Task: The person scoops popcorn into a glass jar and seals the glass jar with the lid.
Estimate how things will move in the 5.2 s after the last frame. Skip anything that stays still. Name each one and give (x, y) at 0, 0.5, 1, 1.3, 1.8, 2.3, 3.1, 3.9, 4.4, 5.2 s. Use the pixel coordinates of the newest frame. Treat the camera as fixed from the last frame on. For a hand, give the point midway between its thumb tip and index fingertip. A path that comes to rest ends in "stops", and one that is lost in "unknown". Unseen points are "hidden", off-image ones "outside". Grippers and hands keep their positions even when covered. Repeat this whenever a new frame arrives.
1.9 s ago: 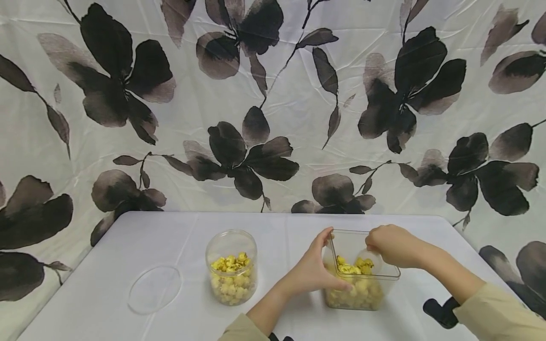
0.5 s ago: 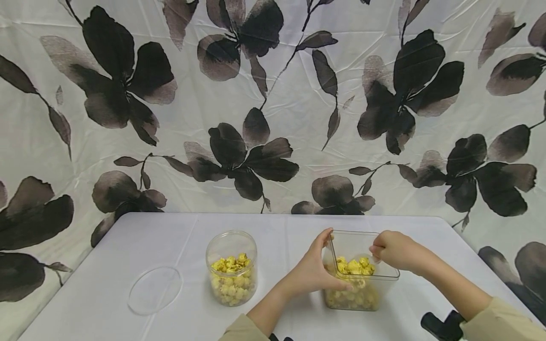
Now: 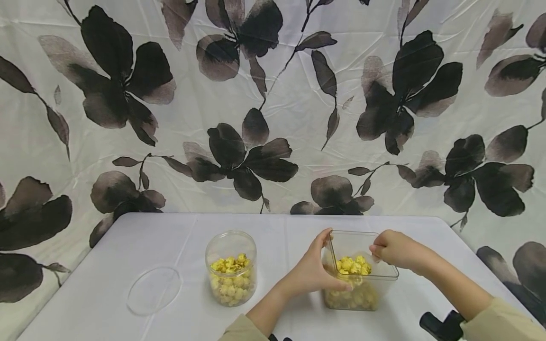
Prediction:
translucent plastic scoop: (361, 266) (359, 265) (359, 264) (360, 265) (361, 266) (361, 266) (359, 259) (358, 254) (360, 256) (362, 258)
right hand: (362, 252) (363, 254) (364, 254) (366, 255) (368, 258) (373, 258) (369, 252) (368, 248) (372, 249) (377, 251)

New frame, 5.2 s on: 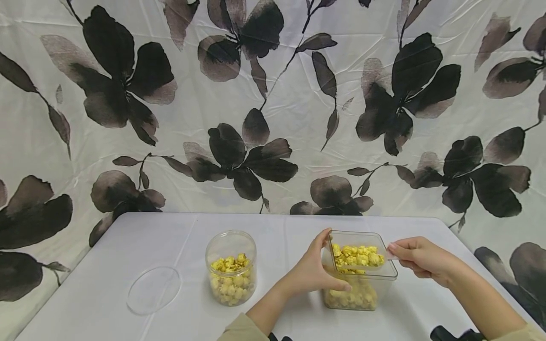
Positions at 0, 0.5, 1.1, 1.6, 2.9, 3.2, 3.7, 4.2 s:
translucent plastic scoop: (362, 258) (363, 261) (363, 258) (364, 262) (365, 258) (366, 258) (369, 258) (374, 255)
right hand: (376, 251) (378, 257) (379, 254) (380, 256) (380, 253) (382, 254) (387, 254) (390, 252)

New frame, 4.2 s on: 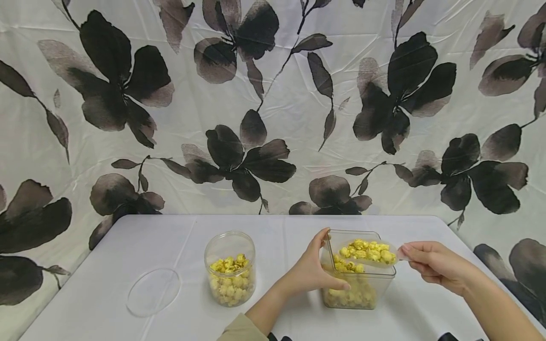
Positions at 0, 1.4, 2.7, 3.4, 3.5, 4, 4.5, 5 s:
translucent plastic scoop: (372, 254) (374, 244) (365, 226) (351, 215) (349, 214) (336, 211) (317, 212) (290, 217)
left hand: (330, 251) (324, 249) (298, 237) (262, 226) (255, 226) (225, 229) (218, 244) (216, 253)
right hand: (388, 251) (393, 241) (385, 224) (371, 213) (368, 212) (355, 208) (336, 208) (309, 210)

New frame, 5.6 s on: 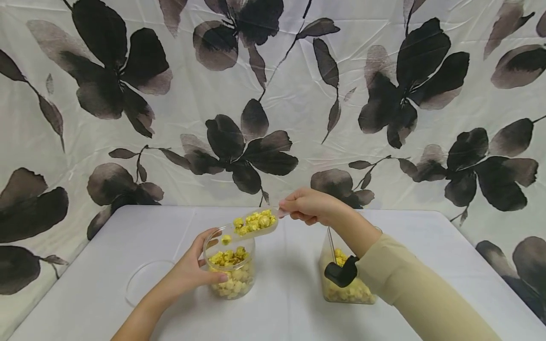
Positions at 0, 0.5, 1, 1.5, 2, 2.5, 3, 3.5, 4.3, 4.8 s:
translucent plastic scoop: (253, 224) (246, 226) (256, 220) (285, 209) (323, 201) (355, 206) (367, 214) (377, 216) (367, 253) (354, 263)
left hand: (217, 249) (217, 250) (217, 250) (217, 250) (215, 251) (211, 244) (204, 228) (242, 221) (327, 248) (332, 248)
right hand: (271, 211) (262, 211) (273, 207) (307, 200) (344, 198) (376, 203) (388, 210) (396, 213) (360, 242) (347, 257)

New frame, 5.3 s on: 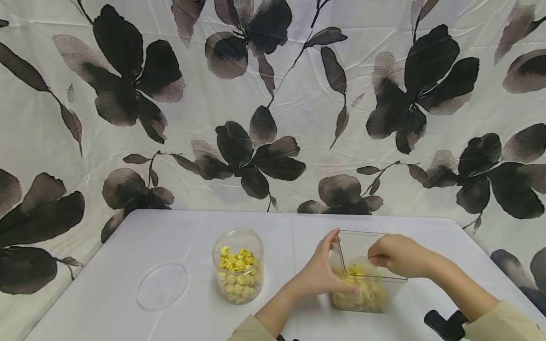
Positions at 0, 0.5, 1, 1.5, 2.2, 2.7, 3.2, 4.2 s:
translucent plastic scoop: (363, 271) (363, 273) (364, 270) (365, 264) (367, 266) (368, 266) (363, 247) (368, 255)
right hand: (366, 262) (362, 265) (368, 263) (374, 260) (378, 259) (383, 260) (377, 247) (386, 252)

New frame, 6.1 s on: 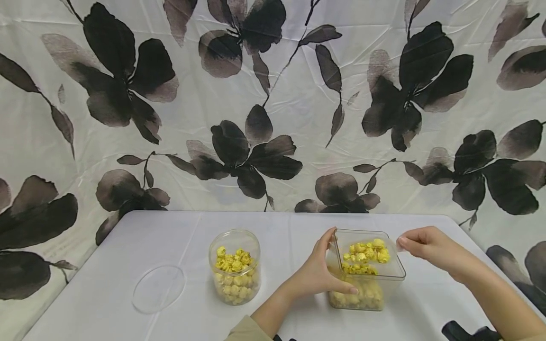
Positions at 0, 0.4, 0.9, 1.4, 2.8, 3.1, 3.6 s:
translucent plastic scoop: (370, 252) (366, 269) (360, 269) (359, 265) (362, 264) (363, 260) (363, 257)
right hand: (384, 246) (374, 259) (360, 262) (362, 260) (373, 258) (378, 256) (380, 251)

